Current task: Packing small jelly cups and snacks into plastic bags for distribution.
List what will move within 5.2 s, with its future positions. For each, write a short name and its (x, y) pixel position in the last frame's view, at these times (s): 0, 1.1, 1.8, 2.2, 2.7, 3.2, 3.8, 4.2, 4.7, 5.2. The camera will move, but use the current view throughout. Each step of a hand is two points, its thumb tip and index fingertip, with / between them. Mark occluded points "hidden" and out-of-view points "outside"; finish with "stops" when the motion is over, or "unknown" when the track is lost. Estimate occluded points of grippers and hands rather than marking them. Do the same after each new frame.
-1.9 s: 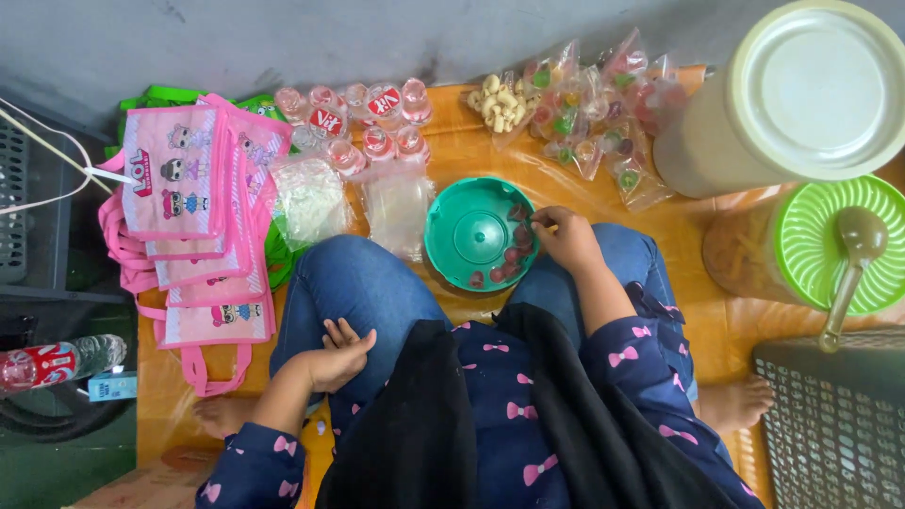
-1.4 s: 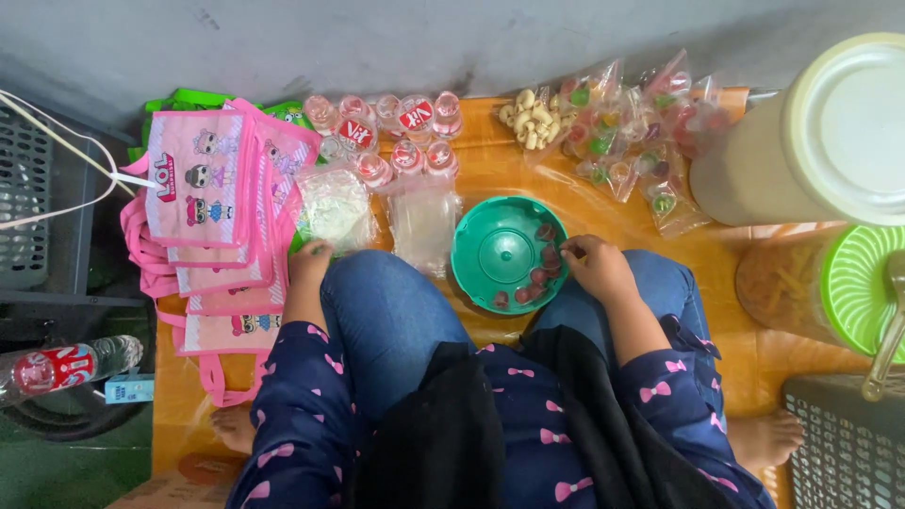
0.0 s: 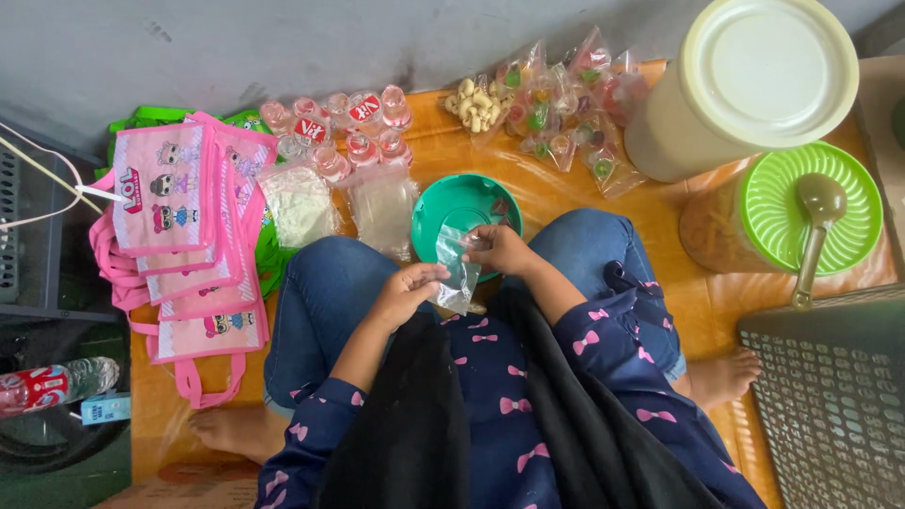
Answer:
small clear plastic bag: (455, 269) (444, 295) (405, 255) (409, 254) (424, 253) stops
left hand: (438, 286)/(445, 265) (469, 309)/(481, 271) (434, 263)/(406, 229) (434, 257)/(413, 231) (446, 267)/(426, 236) (450, 260)/(437, 240) (452, 266)/(433, 233) (447, 262)/(431, 234) stops
right hand: (462, 256)/(462, 241) (499, 316)/(487, 259) (557, 329)/(577, 280) (515, 260)/(517, 236) (454, 259)/(454, 255) (469, 241)/(470, 234) (465, 233)/(467, 223) (471, 249)/(475, 240) (454, 232)/(456, 216) (486, 256)/(485, 254)

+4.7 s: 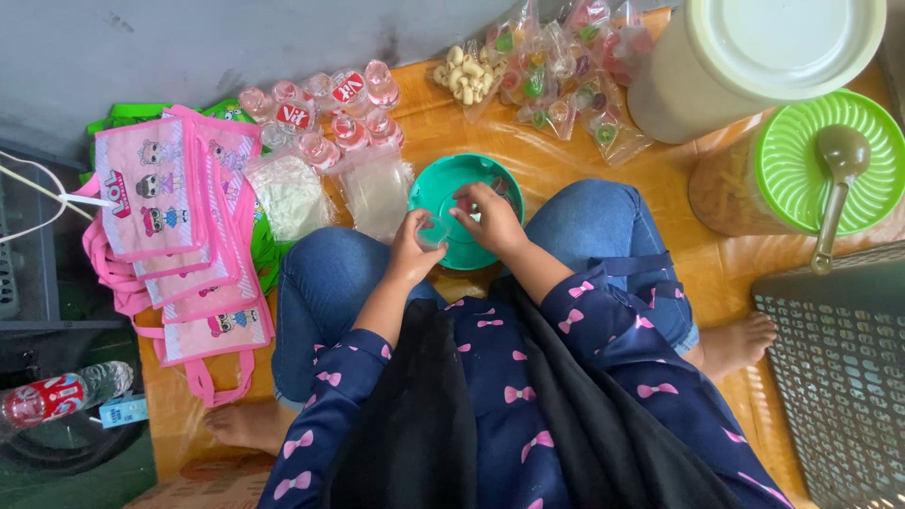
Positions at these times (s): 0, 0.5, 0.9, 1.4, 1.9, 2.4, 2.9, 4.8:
teal plastic bowl: (465, 209) (465, 209) (465, 209) (465, 209) (462, 209) (466, 193) (755, 414) hidden
small clear plastic bag: (431, 232) (427, 231) (428, 230) (429, 240) (402, 239) (362, 254) (369, 249) (391, 181)
red jelly cups: hidden hidden hidden (428, 247) (409, 249) (371, 264) (390, 262) (403, 211)
left hand: (448, 246)/(431, 215) (445, 244)/(429, 216) (445, 243)/(429, 214) (450, 250)/(433, 228) (401, 229)/(389, 212) (336, 239)/(347, 233) (383, 245)/(378, 230) (474, 214)/(461, 233)
right hand: (452, 213)/(452, 196) (489, 234)/(487, 232) (469, 238)/(469, 222) (440, 228)/(441, 216) (484, 205)/(502, 180) (527, 174)/(528, 159) (803, 352)/(763, 330) (634, 240)/(639, 208)

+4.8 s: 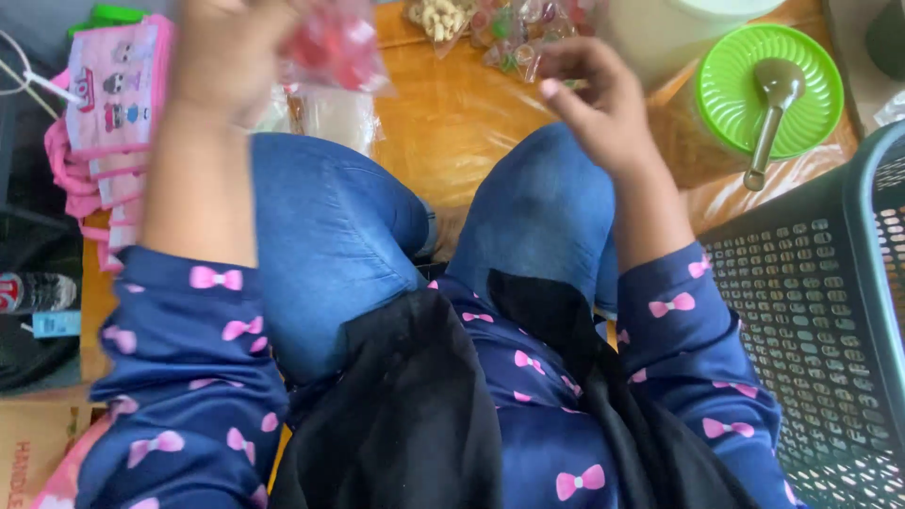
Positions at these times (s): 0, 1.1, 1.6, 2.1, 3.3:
small clear plastic bag: (332, 45) (392, 167) (392, 165) (384, 157) outside
red jelly cups: (331, 49) (390, 174) (392, 169) (382, 164) outside
left hand: outside/(361, 16) (375, 148)/(376, 147) (390, 150)/(390, 150) (365, 137)/(367, 140) (380, 157)/(381, 154)
right hand: (546, 88)/(552, 58) (404, 144)/(404, 138) (389, 144)/(394, 143) (401, 132)/(411, 133) (706, 8)/(715, 50)

